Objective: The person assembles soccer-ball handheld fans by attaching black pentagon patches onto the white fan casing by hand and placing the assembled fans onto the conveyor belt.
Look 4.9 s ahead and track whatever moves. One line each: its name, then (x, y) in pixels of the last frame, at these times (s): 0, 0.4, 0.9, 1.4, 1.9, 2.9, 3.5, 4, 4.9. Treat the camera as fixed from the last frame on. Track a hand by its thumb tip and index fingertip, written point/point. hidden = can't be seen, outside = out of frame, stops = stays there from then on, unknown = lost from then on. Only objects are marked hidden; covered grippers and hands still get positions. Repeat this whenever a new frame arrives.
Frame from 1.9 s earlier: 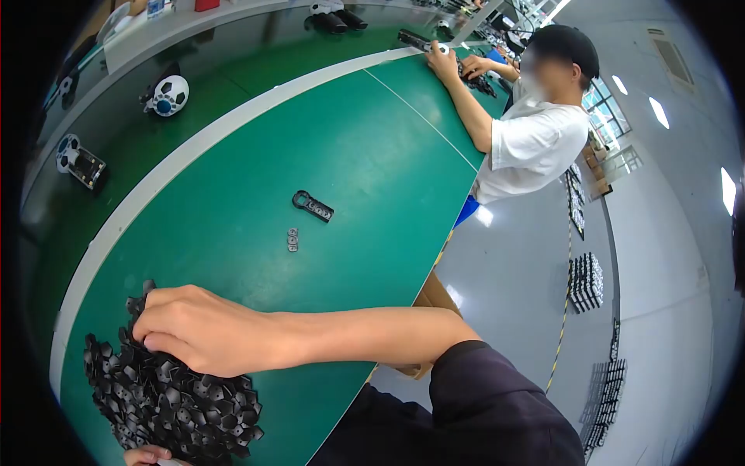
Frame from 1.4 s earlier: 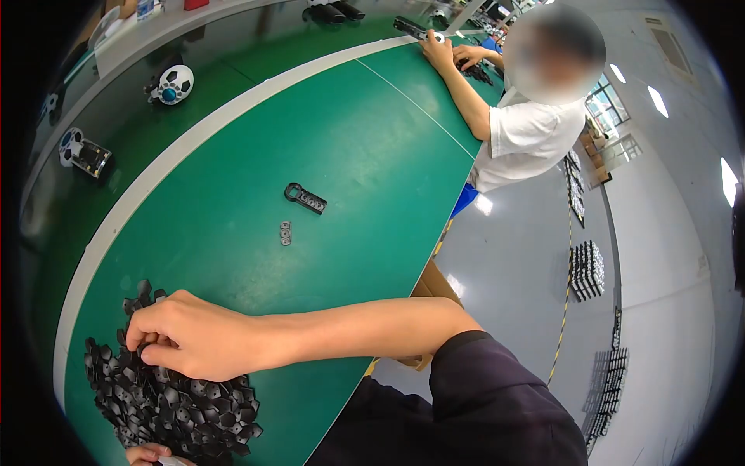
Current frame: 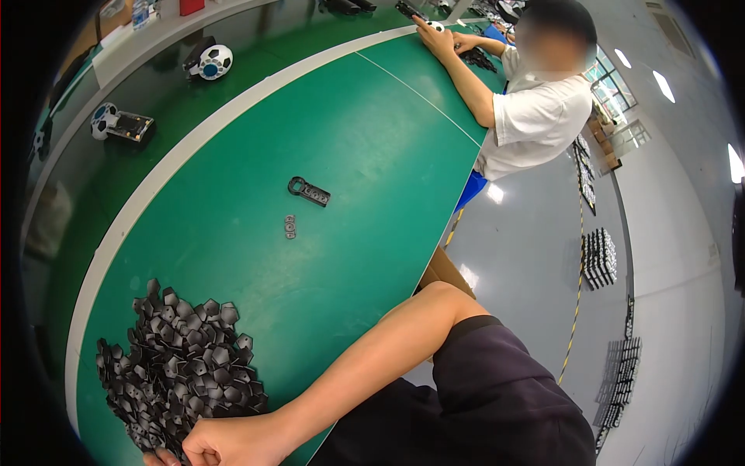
soccer-ball fan with black handle: hidden outside outside outside outside outside outside (190, 442) outside
black pentagon patch: hidden hidden hidden hidden hidden hidden hidden (143, 399) outside
right hand: outside outside outside outside outside outside (145, 333)/(146, 324) (152, 396)/(139, 395) (182, 460)/(186, 463)

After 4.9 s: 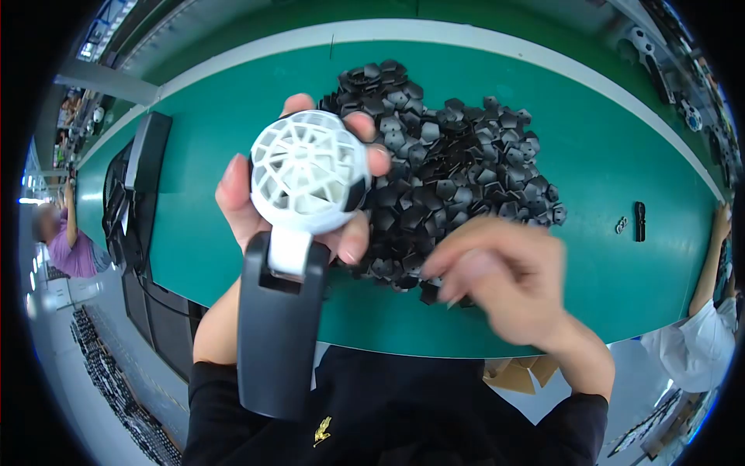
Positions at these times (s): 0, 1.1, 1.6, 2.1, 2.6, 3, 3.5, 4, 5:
soccer-ball fan with black handle: (298, 221) (625, 49) stops
soccer-ball fan with black handle: hidden outside (105, 308) (271, 301) (281, 218) (308, 230) (294, 227) (290, 246) (310, 257)
black pentagon patch: hidden hidden hidden hidden (355, 178) (317, 254) (293, 257) (284, 277) hidden
black pentagon patch: hidden hidden hidden hidden hidden hidden hidden (465, 142) (382, 203)
left hand: (227, 166)/(328, 98) (321, 271)/(323, 246) (171, 394)/(98, 224) (218, 342)/(291, 166) (250, 230)/(274, 134) (310, 286)/(299, 146) (306, 269)/(295, 149) (275, 239)/(330, 179) (332, 303)/(336, 191)
right hand: (462, 262)/(440, 263) outside (181, 408)/(97, 315) (381, 210)/(396, 160) (383, 195)/(389, 191) (333, 267)/(347, 233) (478, 121)/(479, 114) (469, 149)/(477, 142) (384, 204)/(388, 183)

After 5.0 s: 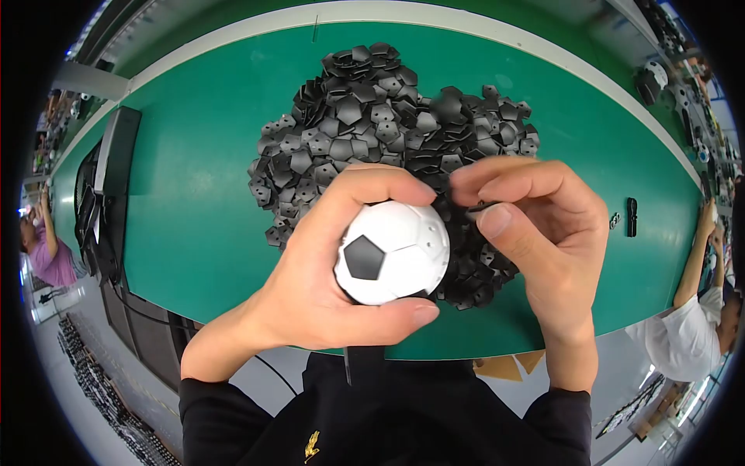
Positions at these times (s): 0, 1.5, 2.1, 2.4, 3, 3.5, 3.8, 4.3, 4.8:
soccer-ball fan with black handle: (389, 266) (362, 261) (390, 292) (399, 291) (347, 283) (330, 279) (332, 278) (347, 299) outside
black pentagon patch: (481, 209) (297, 238) (313, 262) (324, 266) (296, 203) (283, 198) (280, 203) (285, 221) hidden
black pentagon patch: hidden (526, 133) (383, 226) (394, 236) (376, 203) (362, 192) (361, 193) (374, 216) hidden
black pentagon patch: hidden hidden hidden (537, 131) (461, 237) (413, 244) (399, 257) (400, 265) hidden
left hand: (416, 316)/(418, 189) (309, 192)/(367, 140) (313, 317)/(368, 218) (289, 316)/(374, 228) (255, 150)/(364, 193) (250, 138)/(347, 182) (243, 142)/(344, 185) (222, 179)/(356, 206) (295, 153)/(285, 94)
right hand: (484, 210)/(488, 188) (529, 148)/(529, 139) (442, 234)/(431, 217) (555, 138)/(555, 128) (472, 251)/(481, 253) (419, 265)/(430, 223) (409, 251)/(418, 235) (400, 263)/(424, 256) (509, 2)/outside

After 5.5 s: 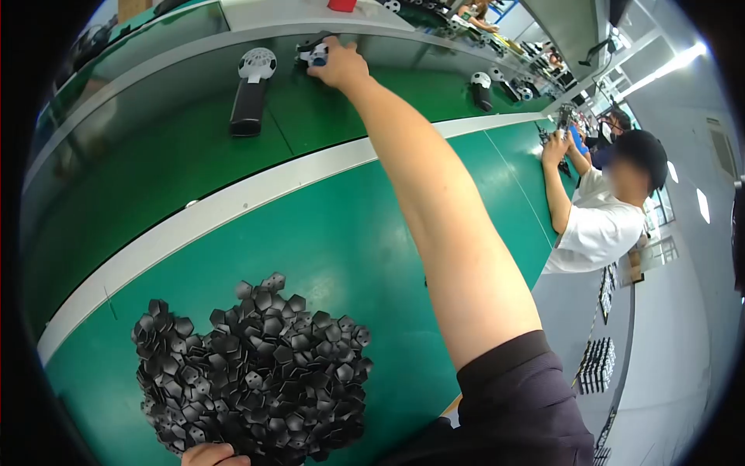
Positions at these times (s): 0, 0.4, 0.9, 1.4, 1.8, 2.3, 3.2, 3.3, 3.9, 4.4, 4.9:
soccer-ball fan with black handle: (314, 55) (329, 70) hidden hidden outside outside outside outside outside outside outside
black pentagon patch: hidden hidden hidden hidden (255, 407) outside outside outside outside outside hidden
black pentagon patch: hidden hidden hidden hidden hidden hidden hidden hidden (271, 406) (253, 449) outside
left hand: outside outside outside outside outside/(201, 432) outside/(191, 429) outside/(209, 439) outside/(206, 439) outside/(223, 434) outside/(284, 447) outside/(231, 459)
right hand: (306, 70)/(340, 40) (309, 87)/(341, 60) outside (262, 448)/(240, 416) (268, 411)/(265, 408) outside/(276, 465) outside outside (284, 396)/(278, 390) outside (289, 356)/(284, 349)

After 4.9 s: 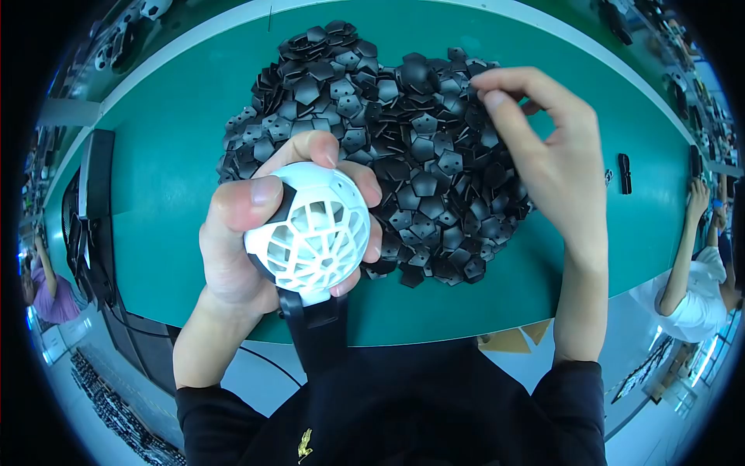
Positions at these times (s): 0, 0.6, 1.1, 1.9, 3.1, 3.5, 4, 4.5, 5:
soccer-ball fan with black handle: (309, 242) (278, 278) (328, 262) (292, 286) (167, 250) outside outside stops
black pentagon patch: (279, 204) (264, 223) (256, 217) (214, 210) hidden hidden hidden hidden hidden
black pentagon patch: hidden (428, 103) (387, 125) (286, 193) hidden hidden hidden hidden hidden
black pentagon patch: hidden hidden hidden (467, 113) (270, 185) hidden hidden hidden hidden
left hand: (232, 167)/(331, 149) (240, 167)/(338, 158) (230, 180)/(318, 132) (174, 218)/(279, 181) (172, 132)/(243, 104) (180, 85)/(183, 56) (278, 120)/(284, 72) outside (554, 28)/outside
right hand: (497, 98)/(490, 96) (436, 118)/(441, 100) (337, 256)/(325, 179) (487, 116)/(487, 100) (320, 275)/(291, 226) outside (489, 156)/(484, 108) (468, 173)/(451, 153) (682, 175)/(712, 138)

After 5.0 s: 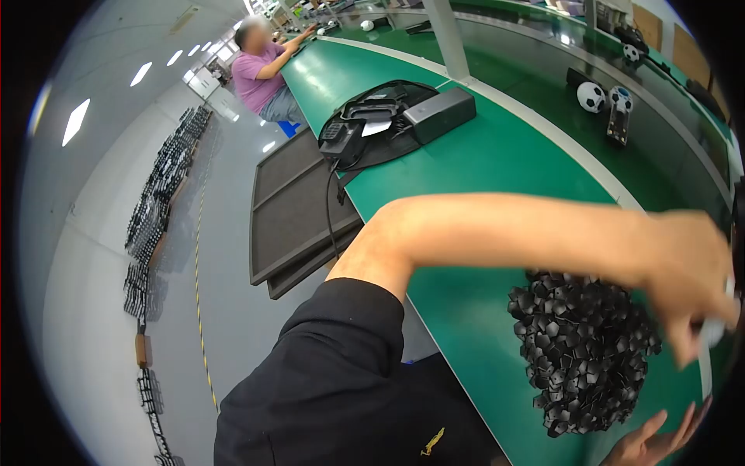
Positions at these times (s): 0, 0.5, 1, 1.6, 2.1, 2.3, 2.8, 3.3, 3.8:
soccer-ball fan with black handle: (716, 320) (656, 387) (580, 366) (596, 355) (597, 351) (599, 356) (597, 362) (597, 368) (594, 362)
right hand: (684, 403)/(698, 397) (563, 417)/(599, 390) (616, 384)/(623, 369) (621, 401)/(629, 391) (602, 395)/(607, 392) (594, 400)/(600, 393) (597, 394)/(589, 391) (593, 397)/(588, 402) (597, 395)/(587, 396)

